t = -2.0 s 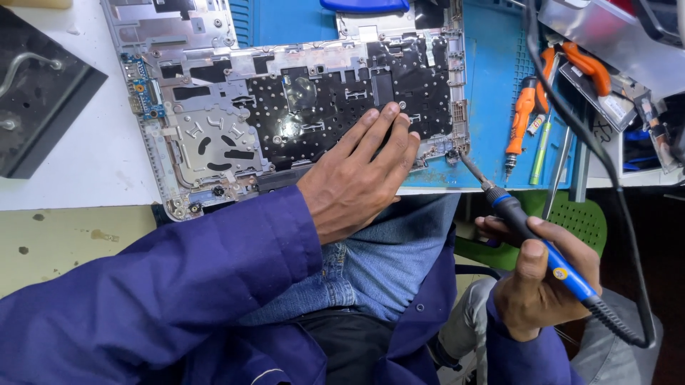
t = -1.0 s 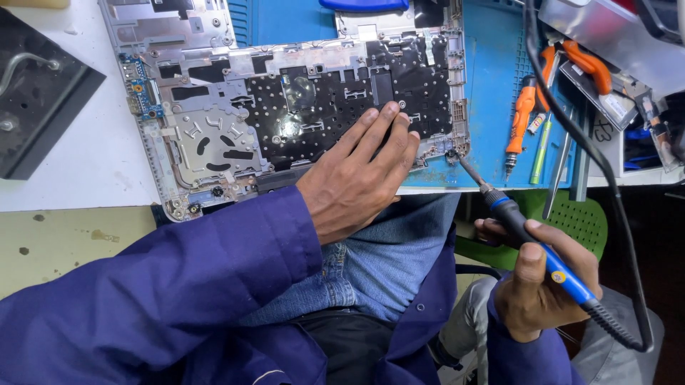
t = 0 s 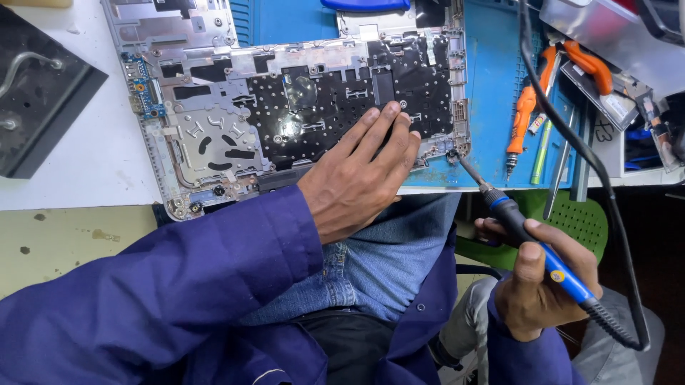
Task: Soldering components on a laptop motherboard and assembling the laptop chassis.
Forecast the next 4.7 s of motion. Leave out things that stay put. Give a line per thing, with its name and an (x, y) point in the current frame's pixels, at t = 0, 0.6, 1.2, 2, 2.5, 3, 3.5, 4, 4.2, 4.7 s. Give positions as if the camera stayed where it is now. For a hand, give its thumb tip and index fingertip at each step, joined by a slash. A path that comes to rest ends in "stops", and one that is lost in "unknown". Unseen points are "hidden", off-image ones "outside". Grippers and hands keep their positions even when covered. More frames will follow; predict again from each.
blue and black soldering iron: (529, 243) (528, 242) (524, 240) (534, 238) (569, 237) (494, 104) outside outside outside outside
silver laptop chassis with black keyboard backing: (296, 94) (296, 95) (295, 93) (296, 94) (305, 95) (280, 109) stops
left hand: (404, 177)/(417, 137) (404, 177)/(417, 136) (404, 177)/(416, 136) (403, 176)/(416, 136) (406, 192)/(422, 137) (395, 326)/(400, 288) (368, 258)/(377, 238) (379, 262)/(365, 260) (382, 259)/(367, 257) (375, 254)/(370, 254)
right hand: (528, 245)/(534, 229) (528, 243)/(531, 228) (526, 242)/(532, 226) (533, 242)/(539, 226) (580, 242)/(577, 229) (665, 123)/(585, 106) unknown

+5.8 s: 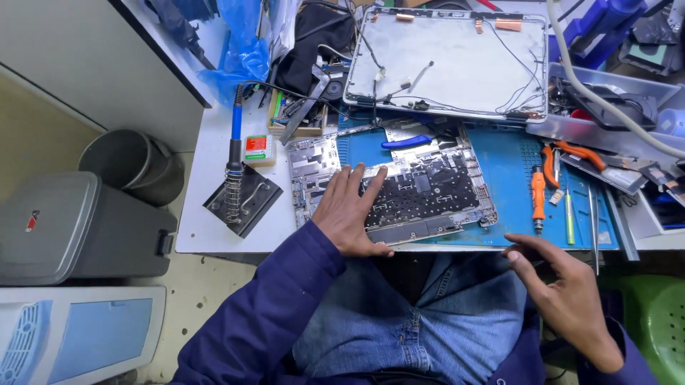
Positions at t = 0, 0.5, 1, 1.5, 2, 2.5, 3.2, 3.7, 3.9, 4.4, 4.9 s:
silver laptop chassis with black keyboard backing: (389, 187) (398, 195) (417, 195) (423, 188) (418, 184) stops
left hand: (394, 257)/(386, 169) (392, 266)/(395, 180) (401, 264)/(418, 181) (407, 254)/(423, 174) (390, 243)/(410, 222) (419, 235)/(435, 232) (392, 232)/(439, 230) (409, 252)/(429, 225) (410, 245)/(427, 223) (412, 240)/(427, 220) (404, 237)/(426, 218)
right hand: (510, 259)/(506, 237) (528, 270)/(524, 246) (533, 269)/(528, 246) (532, 264)/(529, 245) (540, 248)/(530, 259) (547, 228)/(536, 240) (560, 234)/(542, 244) (527, 249)/(520, 236) (529, 250)/(520, 233) (530, 255)/(515, 236) (521, 260)/(518, 231)

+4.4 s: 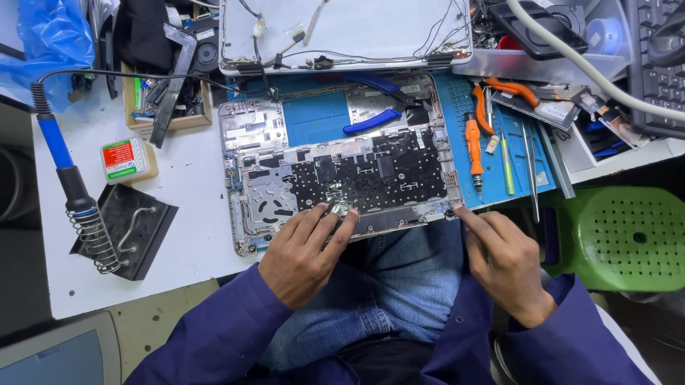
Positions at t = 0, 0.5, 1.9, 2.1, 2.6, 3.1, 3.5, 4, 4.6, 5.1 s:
silver laptop chassis with black keyboard backing: (338, 168) (339, 169) (338, 168) (338, 168) (338, 169) (338, 169) (337, 168) (338, 169) (340, 172) (340, 187)
left hand: (345, 239)/(358, 214) (335, 239)/(355, 214) (334, 240)/(353, 213) (334, 239)/(352, 212) (334, 239)/(352, 213) (333, 239)/(351, 212) (334, 239)/(351, 212) (329, 239)/(350, 214) (346, 263)/(352, 219) (265, 112)/(247, 75)
right hand: (473, 226)/(456, 209) (465, 234)/(458, 206) (460, 237)/(448, 210) (464, 231)/(458, 205) (469, 235)/(450, 212) (470, 232)/(460, 210) (464, 236)/(448, 211) (464, 237)/(454, 207) (473, 253)/(478, 235) (400, 106)/(381, 52)

